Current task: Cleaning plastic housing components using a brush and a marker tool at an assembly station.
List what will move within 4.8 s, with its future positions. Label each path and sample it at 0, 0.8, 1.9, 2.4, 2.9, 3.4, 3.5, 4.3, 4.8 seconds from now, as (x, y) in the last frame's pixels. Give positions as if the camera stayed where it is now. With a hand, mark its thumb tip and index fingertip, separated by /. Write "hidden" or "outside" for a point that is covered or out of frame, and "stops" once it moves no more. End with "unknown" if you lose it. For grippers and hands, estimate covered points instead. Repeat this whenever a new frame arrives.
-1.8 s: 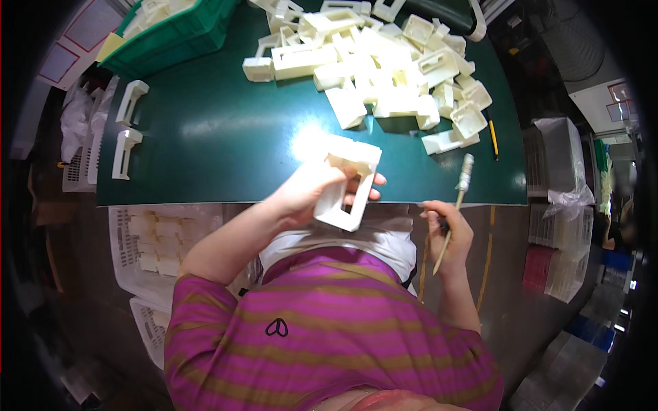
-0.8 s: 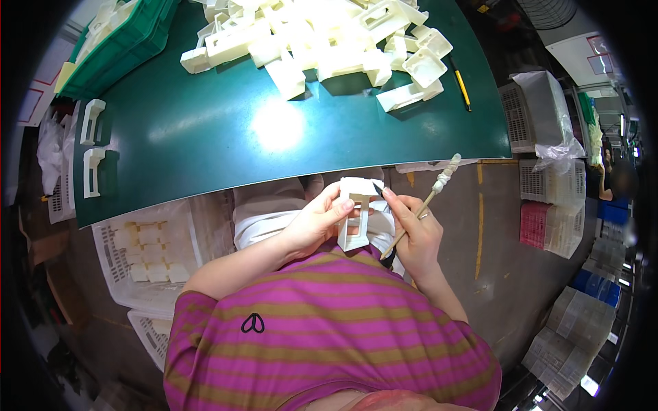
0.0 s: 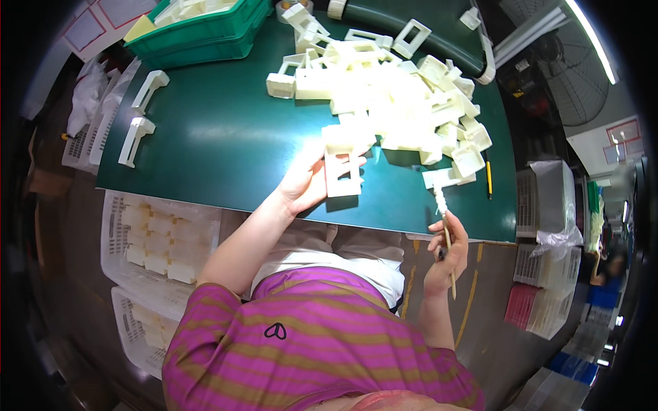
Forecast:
wooden swab brush with white wrapped tip: (446, 236) (412, 190) (409, 183) (406, 197) (395, 209) (408, 198) (429, 188) (421, 147) (404, 213)
black pen-shaped marker tool: (440, 252) (409, 199) (408, 192) (415, 209) (403, 219) (409, 211) (411, 201) (421, 129) (394, 212)
white plastic housing: (342, 160) (348, 161) (357, 178) (224, 126) (157, 145) (124, 145) (121, 143) (126, 151) (126, 151)
white plastic housing: hidden hidden hidden hidden hidden hidden hidden (431, 113) (379, 174)
left hand: (325, 140)/(356, 141) (345, 167)/(351, 142) (356, 194)/(360, 158) (222, 130)/(228, 108) (162, 165)/(159, 144) (131, 165)/(125, 143) (133, 159)/(126, 138) (371, 156)/(371, 138) (362, 168)/(371, 157)
right hand: (464, 248)/(448, 213) (419, 182)/(402, 184) (423, 168)/(402, 178) (427, 183)/(410, 196) (408, 193)/(395, 208) (419, 204)/(395, 194) (403, 195)/(414, 171) (404, 136)/(430, 125) (382, 204)/(394, 199)

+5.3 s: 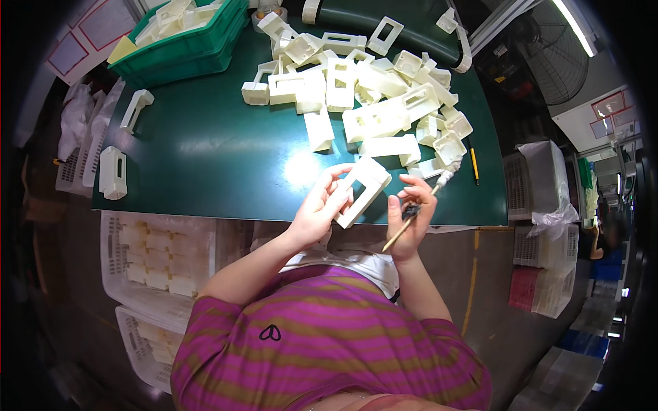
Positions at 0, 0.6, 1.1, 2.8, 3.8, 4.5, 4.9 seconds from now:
wooden swab brush with white wrapped tip: (422, 206) (408, 199) (403, 203) (408, 217) (420, 222) (413, 223) (411, 219)
black pen-shaped marker tool: (410, 212) (399, 204) (396, 208) (388, 197) (407, 220) (431, 228) (415, 227)
white plastic housing: (359, 191) (357, 203) (358, 203) (364, 207) (366, 204) (368, 215) (367, 215)
left hand: (348, 194)/(353, 170) (349, 207)/(354, 177) (357, 214)/(354, 174) (359, 194)/(370, 190) (362, 202)/(368, 188) (357, 230)/(366, 200) (360, 238)/(364, 200)
right hand: (391, 199)/(406, 190) (381, 202)/(391, 186) (382, 205)/(388, 188) (401, 219)/(394, 196) (424, 207)/(407, 218) (437, 203)/(425, 224) (433, 205)/(412, 218)

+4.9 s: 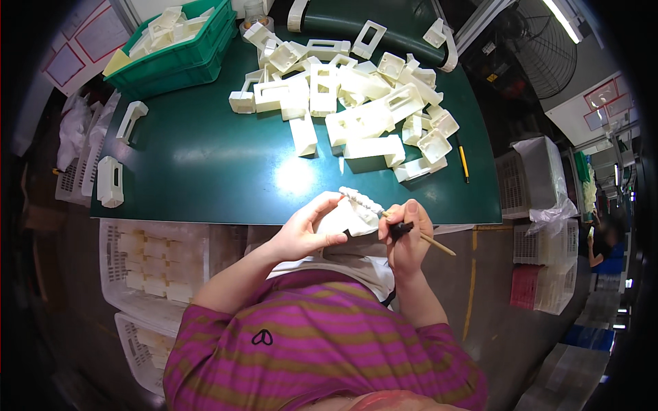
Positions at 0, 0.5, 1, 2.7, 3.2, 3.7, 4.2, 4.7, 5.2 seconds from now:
wooden swab brush with white wrapped tip: (396, 221) (373, 217) (375, 200) (403, 171) (392, 224) (392, 223) (412, 220) (395, 224) (408, 188)
black pen-shaped marker tool: (401, 229) (384, 231) (383, 211) (395, 167) (376, 220) (379, 217) (404, 229) (398, 241) (421, 201)
white plastic housing: (347, 218) (315, 191) (187, 141) (133, 123) stops
white plastic housing: (436, 33) (436, 33) (436, 33) (318, 190) (349, 229) (348, 229) (352, 208) (345, 182) (345, 186)
left hand: (345, 242)/(349, 203) (319, 210)/(305, 172) (183, 147)/(186, 130) (324, 188)/(323, 166) (354, 226)/(356, 209) (352, 226)/(356, 211) (352, 223)/(350, 190) (346, 205)/(341, 169) (344, 206)/(344, 172)
right hand: (418, 206)/(397, 220) (387, 207)/(374, 226) (388, 184)/(384, 198) (387, 178)/(382, 163) (382, 227)/(382, 212) (382, 226)/(383, 212) (406, 224)/(399, 210) (410, 221)/(393, 226) (435, 178)/(418, 191)

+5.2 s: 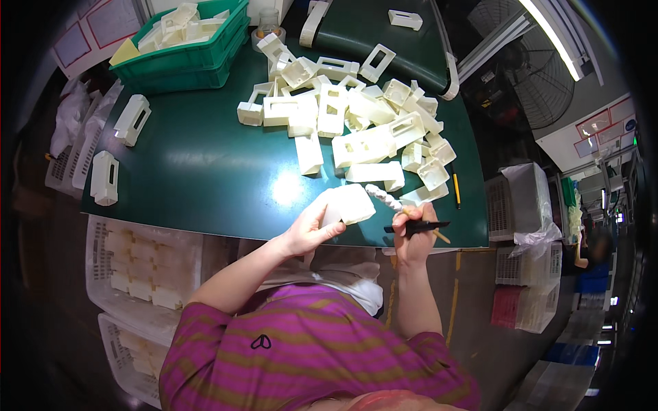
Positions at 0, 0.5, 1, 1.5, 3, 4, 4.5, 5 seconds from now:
wooden swab brush with white wrapped tip: (406, 213) (394, 213) (396, 221) (380, 226) (407, 25) (391, 218) (388, 223) (388, 223)
black pen-shaped marker tool: (417, 226) (407, 221) (403, 230) (390, 233) hidden (378, 221) (359, 208) (360, 207)
white plastic housing: (347, 208) (352, 215) (254, 154) (157, 114) (147, 112) stops
white plastic housing: (405, 20) (405, 20) (405, 20) (405, 20) (412, 27) (323, 212) (342, 222) (343, 223)
left hand: (344, 227)/(345, 193) (350, 235)/(357, 199) (260, 168)/(247, 144) (147, 129)/(148, 106) (277, 140)/(285, 141) (319, 201)/(328, 191) (334, 208)/(335, 198) (336, 212)/(336, 202)
right hand: (432, 205)/(415, 216) (415, 195)/(398, 214) (418, 206)/(402, 221) (395, 207)/(383, 227) (391, 32)/(401, 17) (368, 223)/(372, 199) (371, 231)/(365, 209) (373, 231)/(366, 209)

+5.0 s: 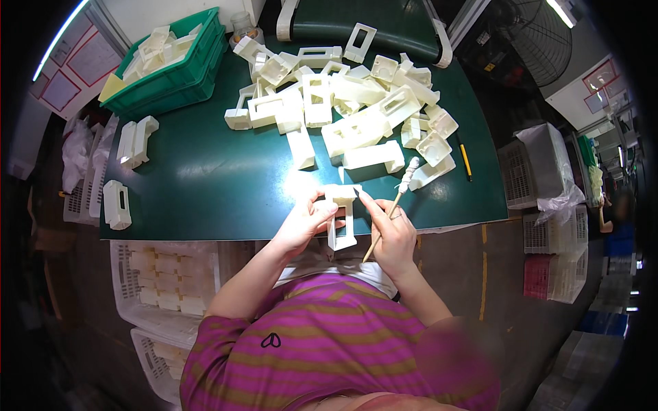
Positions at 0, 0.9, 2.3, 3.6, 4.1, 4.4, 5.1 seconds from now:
wooden swab brush with white wrapped tip: (392, 209) (379, 215) (393, 199) (367, 241) (367, 225) (354, 232) (390, 177)
black pen-shaped marker tool: (361, 195) hidden (394, 207) (381, 257) (385, 238) (372, 239) (376, 159)
white plastic housing: (341, 216) (342, 216) (346, 224) (288, 211) (203, 177) (129, 184) (124, 205)
left hand: (336, 204)/(337, 193) (336, 208)/(337, 194) (343, 227)/(346, 203) (283, 192)/(303, 166) (200, 174)/(189, 142) (126, 192)/(115, 174) (168, 183)/(155, 153)
right hand: (378, 219)/(366, 197) (390, 206)/(375, 210) (401, 174)/(386, 195) (393, 232)/(374, 241) (384, 210)/(378, 224) (369, 212)/(363, 228) (376, 164)/(383, 146)

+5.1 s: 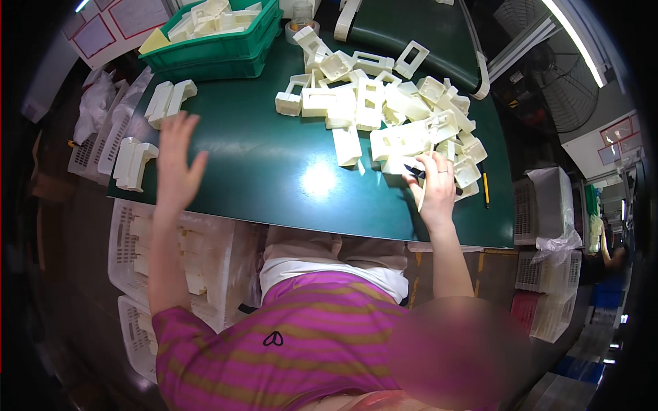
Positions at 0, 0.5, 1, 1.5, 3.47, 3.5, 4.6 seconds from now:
wooden swab brush with white wrapped tip: (423, 190) (428, 201) (425, 212) (427, 219) (428, 208) (429, 208) (425, 205)
black pen-shaped marker tool: (412, 172) (418, 223) (411, 202) (396, 201) (436, 216) (439, 216) (423, 210)
white plastic housing: (409, 164) (375, 211) (368, 205) (372, 213) (371, 181) (371, 182) (365, 175)
left hand: (201, 152)/(195, 117) (370, 191)/(388, 201) (360, 187)/(384, 189) (374, 203)/(384, 194) (370, 202)/(371, 165) (370, 201)/(372, 165) (364, 193)/(364, 162)
right hand: (411, 176)/(421, 160) (403, 208)/(407, 193) (404, 218)/(413, 191) (409, 227)/(404, 202) (448, 204)/(426, 212) (453, 200)/(431, 208) (443, 194)/(420, 206)

